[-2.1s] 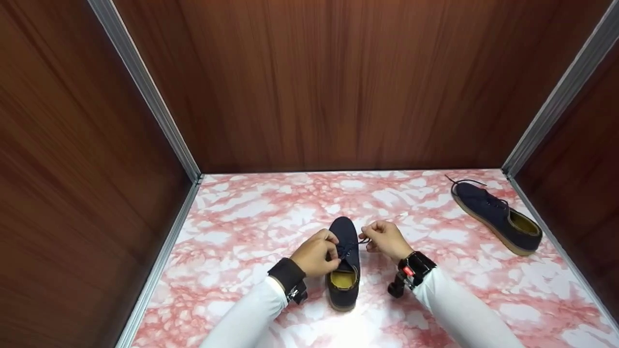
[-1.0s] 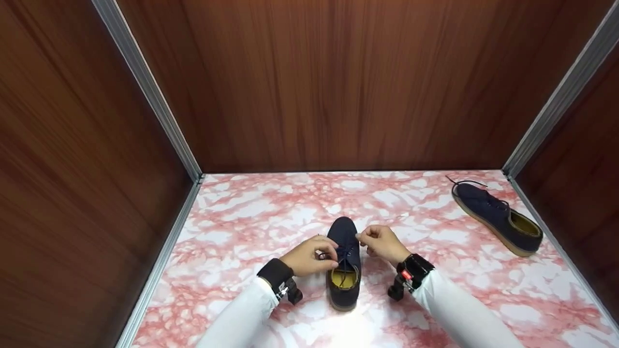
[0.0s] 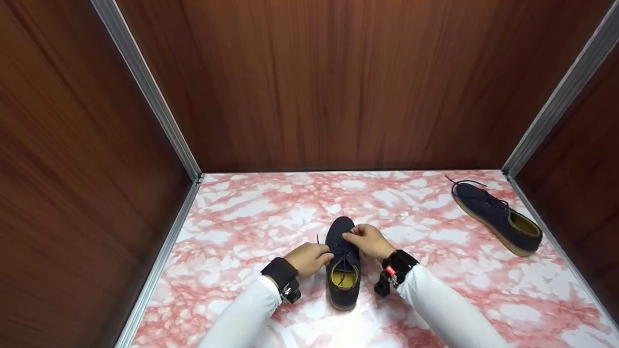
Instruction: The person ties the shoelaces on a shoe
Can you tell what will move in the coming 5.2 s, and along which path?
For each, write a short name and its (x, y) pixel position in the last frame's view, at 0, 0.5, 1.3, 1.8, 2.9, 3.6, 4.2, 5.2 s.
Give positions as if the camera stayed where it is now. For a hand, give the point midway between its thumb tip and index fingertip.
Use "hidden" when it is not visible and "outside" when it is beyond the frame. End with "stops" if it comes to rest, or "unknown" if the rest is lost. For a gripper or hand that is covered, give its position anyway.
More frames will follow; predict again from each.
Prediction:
navy shoe with yellow lining: (342, 263) (342, 263) (343, 262) (343, 262) (313, 217) (304, 201) stops
left hand: (335, 255) (333, 255) (336, 257) (339, 275) (304, 231) (302, 207) (309, 212) (323, 230)
right hand: (351, 231) (361, 232) (363, 231) (367, 242) (327, 234) (319, 212) (347, 213) (500, 209)

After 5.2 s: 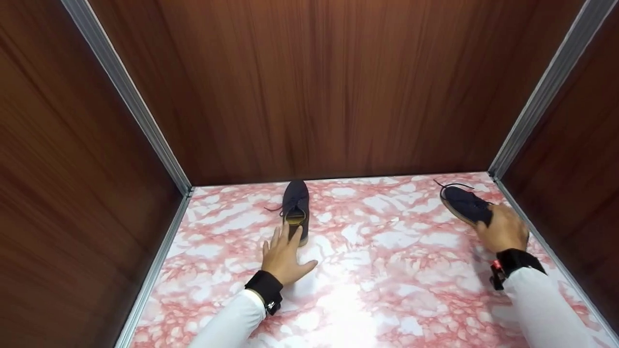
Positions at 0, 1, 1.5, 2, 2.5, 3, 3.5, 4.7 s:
navy shoe with yellow lining: (479, 213) (471, 217) (425, 221) (373, 239) (355, 255) (344, 264) (344, 267) (343, 271)
left hand: (314, 240) (312, 244) (314, 243) (323, 239) (335, 241) (341, 248) (340, 248) (329, 253)
right hand: (487, 212) (479, 221) (431, 218) (377, 238) (350, 275) (345, 293) (358, 244) (359, 248)

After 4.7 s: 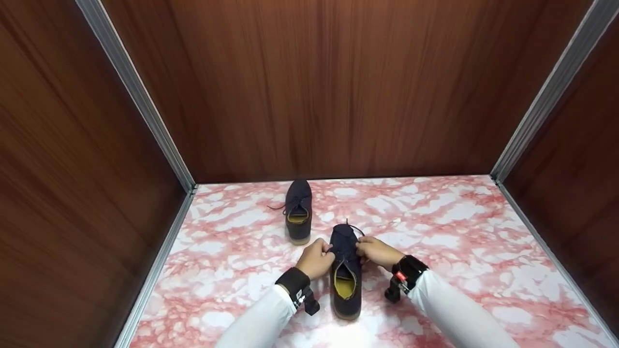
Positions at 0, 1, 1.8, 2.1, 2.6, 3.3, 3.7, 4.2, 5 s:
left hand: (332, 252) (335, 249) (333, 224) (345, 220) (358, 220) (353, 242) (355, 251) (359, 251) (351, 248)
right hand: (362, 247) (372, 237) (382, 217) (382, 210) (382, 205) (379, 204) (372, 202) (347, 200) (381, 218)

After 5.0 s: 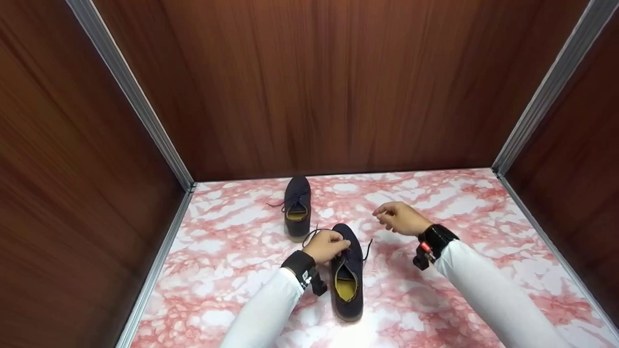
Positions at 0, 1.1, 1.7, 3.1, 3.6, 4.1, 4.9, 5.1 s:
right hand: (380, 214) (365, 253) (372, 242) (380, 240) (375, 231) (366, 227) (351, 249) (353, 246)

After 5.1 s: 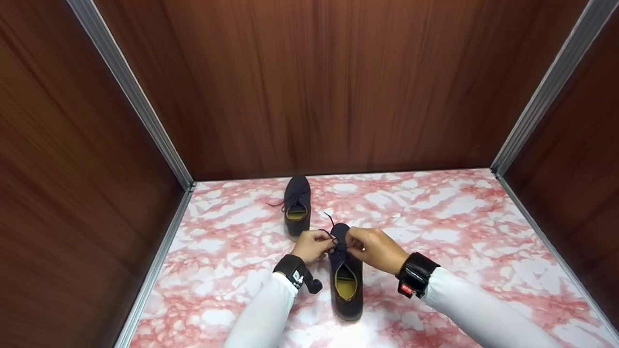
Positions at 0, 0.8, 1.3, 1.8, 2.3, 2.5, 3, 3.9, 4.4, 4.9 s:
right hand: (353, 246) (359, 230) (352, 238) (362, 231) (359, 236) (353, 235) (349, 241) (351, 241) (360, 231) (373, 215)

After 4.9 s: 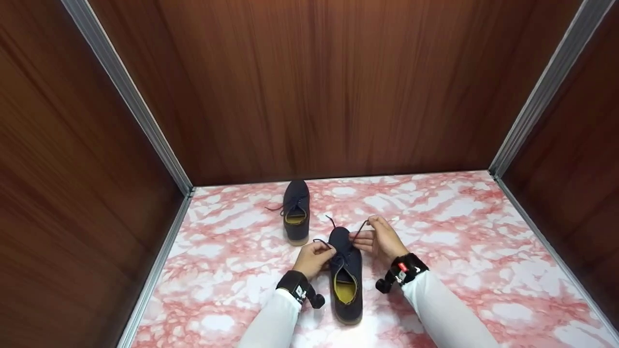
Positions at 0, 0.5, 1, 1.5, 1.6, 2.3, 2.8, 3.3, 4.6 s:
left hand: (340, 249) (339, 248) (339, 249) (338, 246) (338, 244) (334, 230) (328, 220) (323, 223) (319, 243)
right hand: (372, 218) (362, 222) (361, 224) (358, 223) (361, 224) (369, 222) (364, 221) (368, 218) (374, 232)

